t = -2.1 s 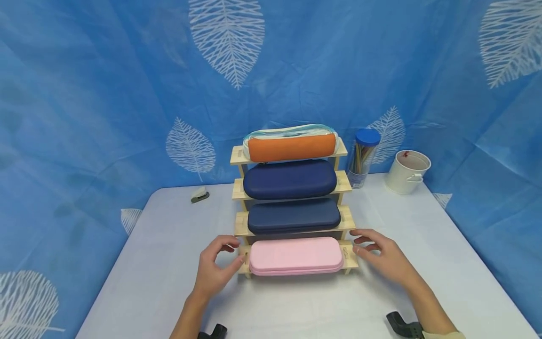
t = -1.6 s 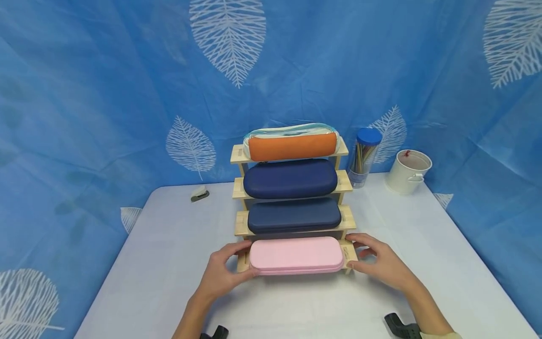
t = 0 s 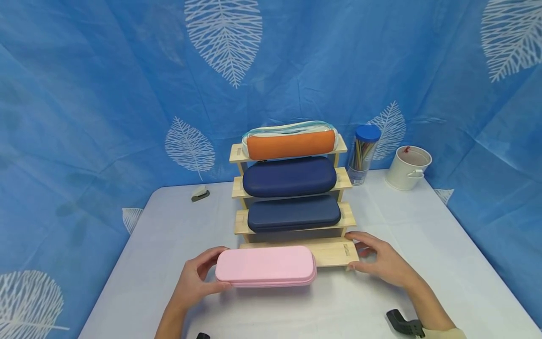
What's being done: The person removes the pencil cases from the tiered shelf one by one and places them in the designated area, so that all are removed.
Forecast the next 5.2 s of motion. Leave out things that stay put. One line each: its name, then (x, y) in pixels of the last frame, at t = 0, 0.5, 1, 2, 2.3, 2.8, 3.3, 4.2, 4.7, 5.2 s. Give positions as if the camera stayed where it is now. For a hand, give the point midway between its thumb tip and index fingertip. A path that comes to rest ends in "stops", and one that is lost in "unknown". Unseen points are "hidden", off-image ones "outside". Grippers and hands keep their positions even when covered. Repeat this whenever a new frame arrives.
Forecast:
pink pencil case: (267, 266) (237, 266) (213, 256) (188, 234) (185, 234) stops
left hand: (230, 265) (199, 269) (175, 266) (158, 255) (157, 253) (156, 252) (154, 254) (152, 255) (147, 252) (142, 248)

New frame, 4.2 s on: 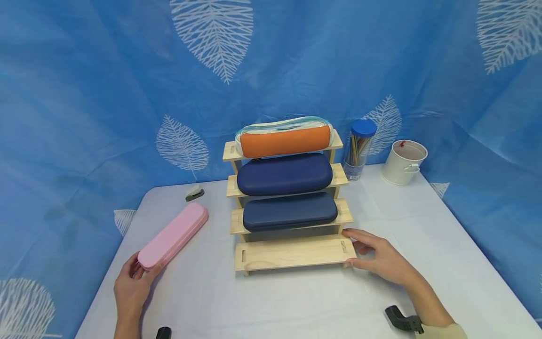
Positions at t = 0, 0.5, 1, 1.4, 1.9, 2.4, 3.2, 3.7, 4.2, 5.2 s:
left hand: (146, 257) (140, 255) (135, 251) (139, 247) (157, 236) (192, 227) (227, 218) (240, 216) (246, 217) (258, 216)

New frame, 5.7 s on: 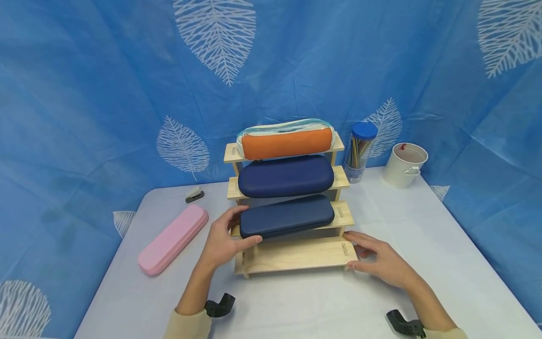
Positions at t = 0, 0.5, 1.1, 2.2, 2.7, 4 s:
slate blue flat pencil case: (287, 217) (285, 223) (276, 230) (247, 237) (232, 238) (197, 236)
left hand: (256, 222) (253, 229) (241, 233) (207, 243) (192, 246) (158, 250)

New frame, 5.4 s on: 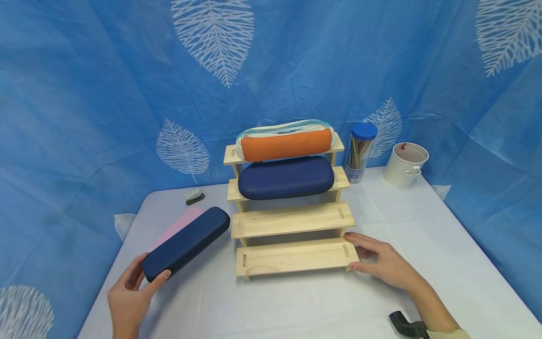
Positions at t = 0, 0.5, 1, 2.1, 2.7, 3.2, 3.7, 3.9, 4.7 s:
slate blue flat pencil case: (187, 244) (190, 248) (192, 252) (193, 258) stops
left hand: (155, 261) (161, 267) (163, 271) (166, 278) (170, 279) (167, 275) (163, 269) (167, 266) (205, 241)

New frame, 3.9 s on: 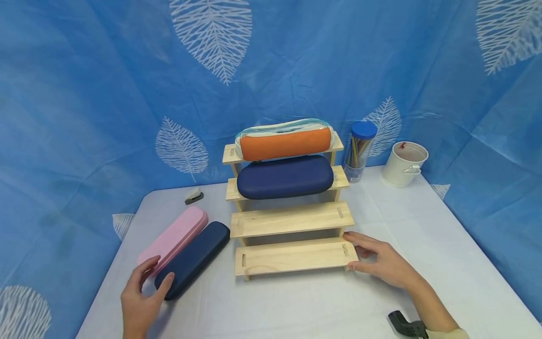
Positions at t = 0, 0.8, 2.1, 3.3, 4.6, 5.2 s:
left hand: (165, 266) (204, 241) (240, 224) stops
right hand: (349, 251) (349, 251) (349, 252) (364, 215) (326, 172) (320, 174)

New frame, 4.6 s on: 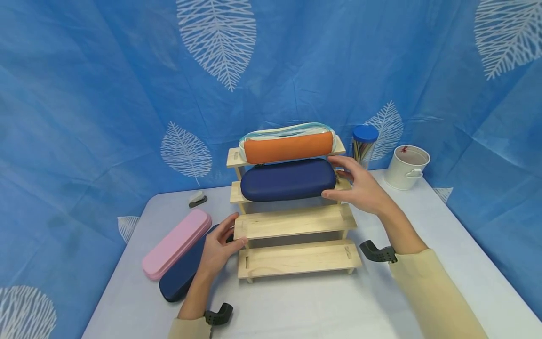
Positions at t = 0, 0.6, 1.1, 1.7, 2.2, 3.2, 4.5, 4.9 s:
navy rounded pencil case: (289, 180) (289, 180) (290, 180) (293, 186) (318, 191) (364, 185) (405, 217) (398, 224)
right hand: (328, 174) (322, 177) (321, 179) (326, 186) (355, 194) (404, 193) (444, 225) (433, 232)

